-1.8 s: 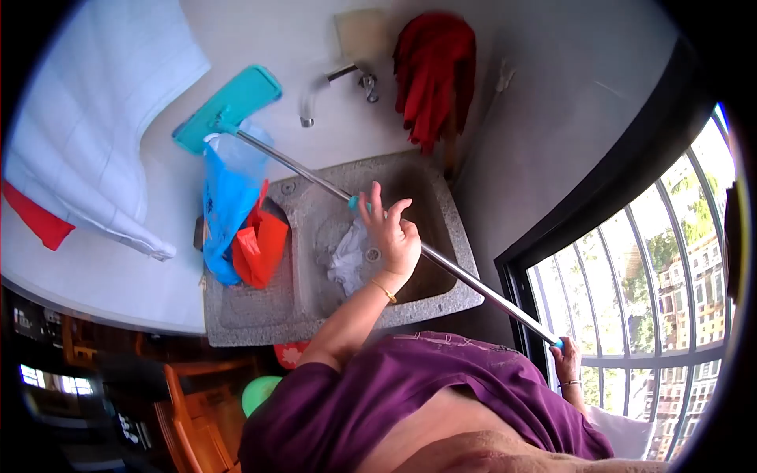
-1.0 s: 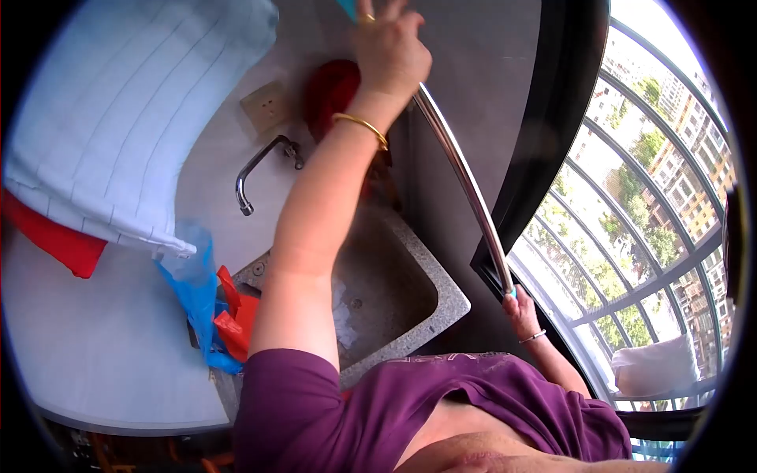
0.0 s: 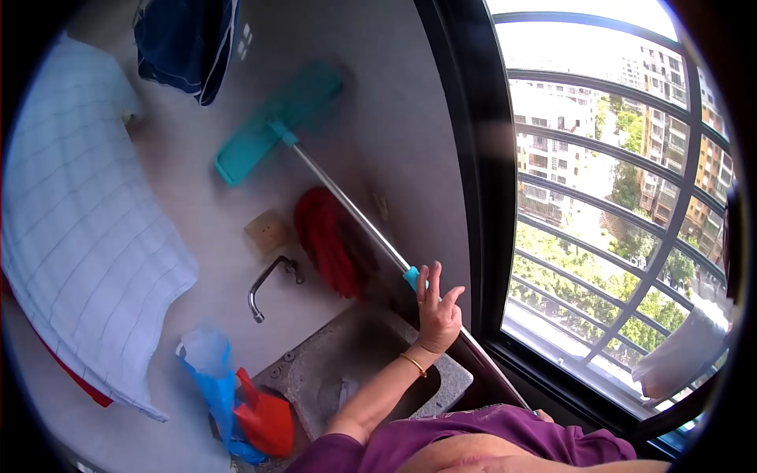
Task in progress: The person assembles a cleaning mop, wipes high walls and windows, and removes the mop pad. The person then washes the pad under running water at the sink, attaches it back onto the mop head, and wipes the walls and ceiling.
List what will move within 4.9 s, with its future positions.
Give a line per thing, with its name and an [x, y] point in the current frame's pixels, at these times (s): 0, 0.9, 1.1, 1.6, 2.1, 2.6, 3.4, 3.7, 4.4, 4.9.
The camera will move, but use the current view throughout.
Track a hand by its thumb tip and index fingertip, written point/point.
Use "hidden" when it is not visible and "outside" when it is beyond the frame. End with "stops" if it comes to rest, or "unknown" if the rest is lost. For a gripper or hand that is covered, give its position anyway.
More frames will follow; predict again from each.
teal flat mop with metal pole: [409, 274] [404, 99] [411, 82] [468, 115] [466, 139] [502, 167] [563, 201] [553, 258] [586, 349] [506, 388]
left hand: [449, 302]/[461, 289] [411, 103]/[384, 75] [437, 86]/[387, 58] [441, 53]/[393, 14] [538, 230]/[491, 179] [569, 296]/[534, 234] [561, 116]/[520, 48] [581, 362]/[558, 310] [571, 296]/[532, 260] [527, 392]/[496, 371]
right hand: [527, 418]/[530, 420] [516, 367]/[522, 366] [516, 337]/[512, 330] [526, 231]/[508, 236] [552, 402]/[545, 395] [537, 425]/[534, 425] [553, 359]/[561, 344] [557, 445]/[558, 446] outside unknown

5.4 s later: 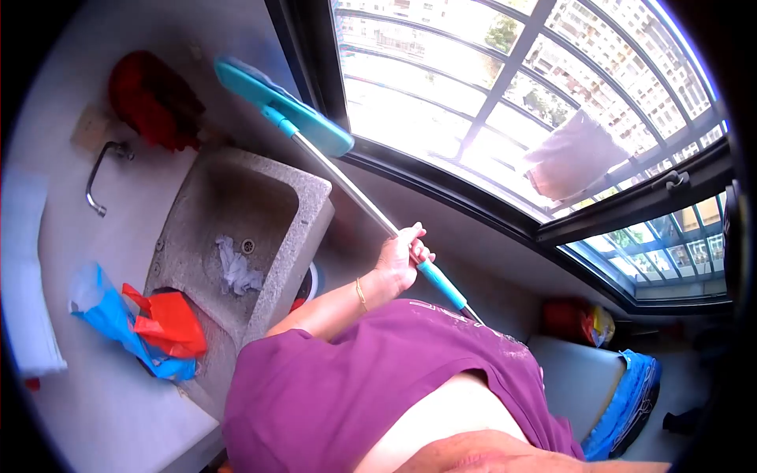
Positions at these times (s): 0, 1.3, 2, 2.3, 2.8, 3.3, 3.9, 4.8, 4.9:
teal flat mop with metal pole: [381, 220] [372, 211] [361, 246] [366, 258] [373, 269] [401, 268] [424, 200] [356, 191] [365, 199]
blue microfiber mop pad: [274, 88] [216, 184] [219, 163] [230, 181] [248, 204] [265, 213] hidden hidden hidden
left hand: [416, 227]/[420, 232] [410, 228]/[403, 227] [254, 186]/[258, 182] [281, 208]/[269, 206] [303, 229]/[288, 224] [309, 241]/[309, 227] [370, 157]/[360, 153] [320, 151]/[333, 161] [348, 170]/[350, 178]
right hand: [523, 381]/[537, 370] [510, 307]/[515, 294] [489, 324]/[490, 325] [499, 328]/[499, 326] [482, 321]/[480, 308] [478, 306]/[483, 297] [499, 250]/[500, 236] [474, 299]/[466, 271] [474, 298]/[467, 269]

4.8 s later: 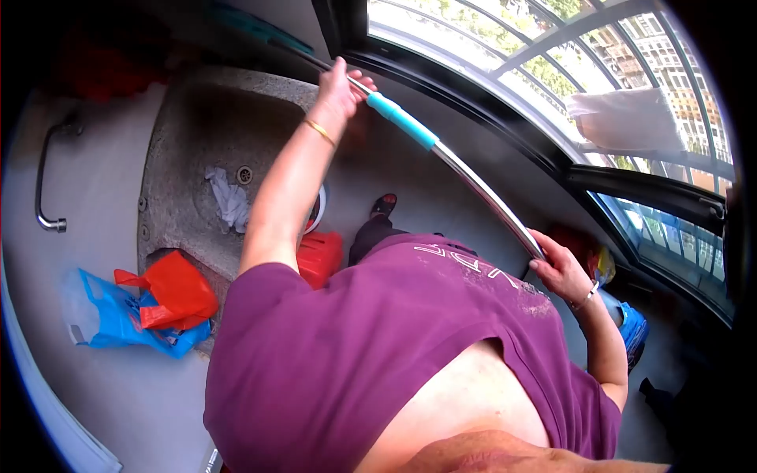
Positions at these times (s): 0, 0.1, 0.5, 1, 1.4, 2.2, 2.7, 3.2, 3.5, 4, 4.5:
teal flat mop with metal pole: [396, 116] [409, 127] [440, 119] [428, 124] [438, 152] [460, 186] [410, 166] [439, 182] [417, 175] [417, 173] [409, 179]
left hand: [336, 59]/[354, 71] [380, 85]/[381, 94] [424, 95]/[419, 98] [384, 90]/[380, 94] [402, 119]/[399, 123] [427, 151]/[423, 154] [408, 171]/[411, 173] [439, 194]/[440, 196] [411, 180]/[414, 182] [423, 189]/[424, 191] [415, 198]/[417, 198]
right hand: [533, 266]/[527, 232] [531, 263]/[526, 227] [599, 285]/[604, 275] [583, 258]/[583, 233] [581, 289]/[582, 261] [566, 336]/[569, 308] [462, 245]/[462, 230] [497, 278]/[499, 261] [469, 257]/[469, 242] [486, 273]/[488, 256] [475, 279]/[479, 264]

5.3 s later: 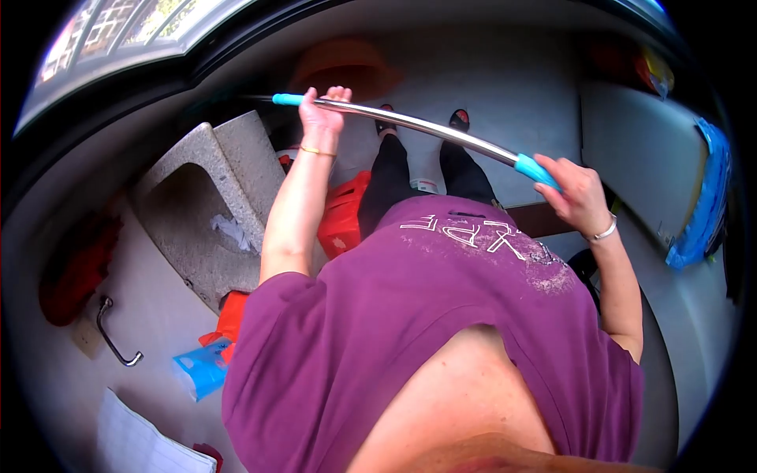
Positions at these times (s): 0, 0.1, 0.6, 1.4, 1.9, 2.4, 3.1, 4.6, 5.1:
teal flat mop with metal pole: [343, 106] [350, 106] [435, 90] [402, 119] [270, 155] [293, 197] [318, 202] [254, 199] [239, 198]
blue microfiber mop pad: hidden hidden hidden [104, 151] [165, 265] [166, 254] [211, 266] [200, 260] [190, 260]
left hand: [310, 90]/[326, 92] [305, 87]/[321, 90] [449, 79]/[452, 83] [275, 137]/[310, 96] [240, 202]/[223, 175] [182, 243]/[183, 236] [223, 253]/[222, 247] [213, 240]/[214, 241] [202, 245]/[201, 244]
right hand: [540, 185]/[539, 157] [556, 197]/[556, 168] [660, 246]/[669, 226] [658, 214]/[666, 204] [449, 153]/[450, 141] [474, 174]/[473, 171] [447, 167]/[446, 151] [340, 137]/[331, 113] [341, 102]/[339, 84]

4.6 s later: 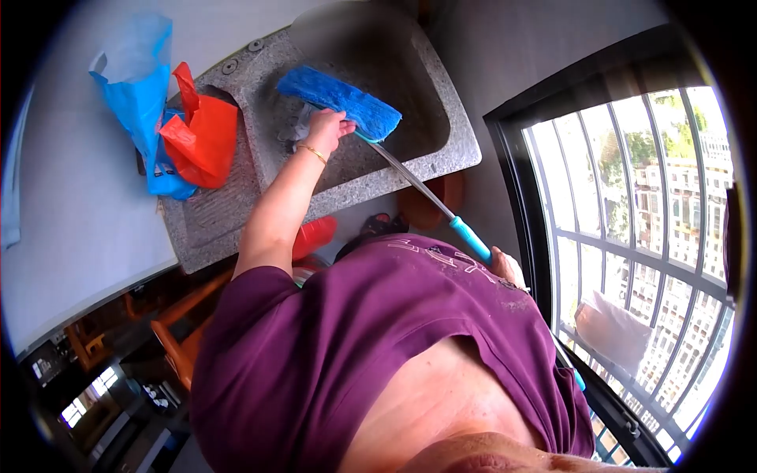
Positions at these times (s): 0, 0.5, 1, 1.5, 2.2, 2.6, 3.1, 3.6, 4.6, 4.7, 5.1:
teal flat mop with metal pole: [420, 187] [428, 175] [406, 168] [370, 146] [360, 133] [355, 115] [328, 112] [331, 112] [346, 102] stops
blue microfiber mop pad: [339, 99] [349, 90] [335, 92] [317, 92] [319, 92] [320, 68] [296, 83] [296, 87] [273, 66] [266, 65] [251, 55]
left hand: [346, 112]/[339, 109] [356, 105]/[356, 103] [348, 109]/[349, 108] [335, 113]/[336, 113] [332, 119]/[333, 115] [349, 100]/[349, 93] [346, 108]/[342, 109] [333, 99]/[320, 97] [248, 63]/[251, 64] [216, 62]/[220, 63] [177, 40]/[183, 34]
right hand: [480, 265]/[493, 259] [493, 260]/[500, 257] [473, 245]/[478, 235] [438, 181]/[447, 173] [382, 115]/[393, 116] [371, 100]/[377, 100] [347, 42]/[351, 48] [357, 71]/[354, 76] [370, 100]/[376, 106] [377, 99]/[379, 106] [379, 101]/[378, 108]

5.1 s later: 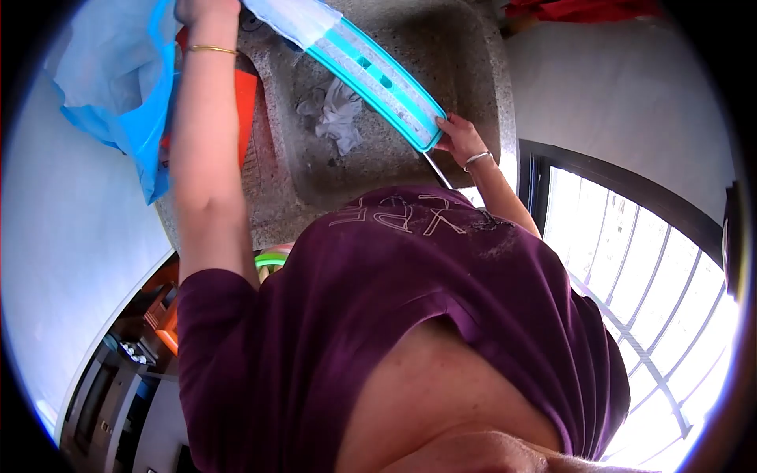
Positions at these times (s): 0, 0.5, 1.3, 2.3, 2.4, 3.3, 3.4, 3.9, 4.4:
teal flat mop with metal pole: [408, 121] [438, 120] [505, 122] [501, 89] stops
blue microfiber mop pad: [290, 17] [283, 0] [343, 23] [447, 121] [453, 118] [374, 28] [358, 70] [358, 98] [359, 110]
crumpled gray-white cloth: [337, 116] [337, 116] [337, 116] [337, 116] [350, 87] [336, 177] stops
left hand: outside outside outside/[331, 7] [356, 114]/[353, 83] [350, 128]/[348, 94] [323, 77]/[335, 79] [312, 72]/[333, 79] [336, 80]/[360, 74] [346, 87]/[362, 84]
right hand: [438, 118]/[432, 120] [480, 147]/[473, 143] [528, 134]/[518, 131] [458, 113]/[451, 107] [459, 107]/[454, 100] [367, 6]/[374, 1] [348, 49]/[351, 42] [347, 60]/[362, 62] [351, 77]/[363, 75]

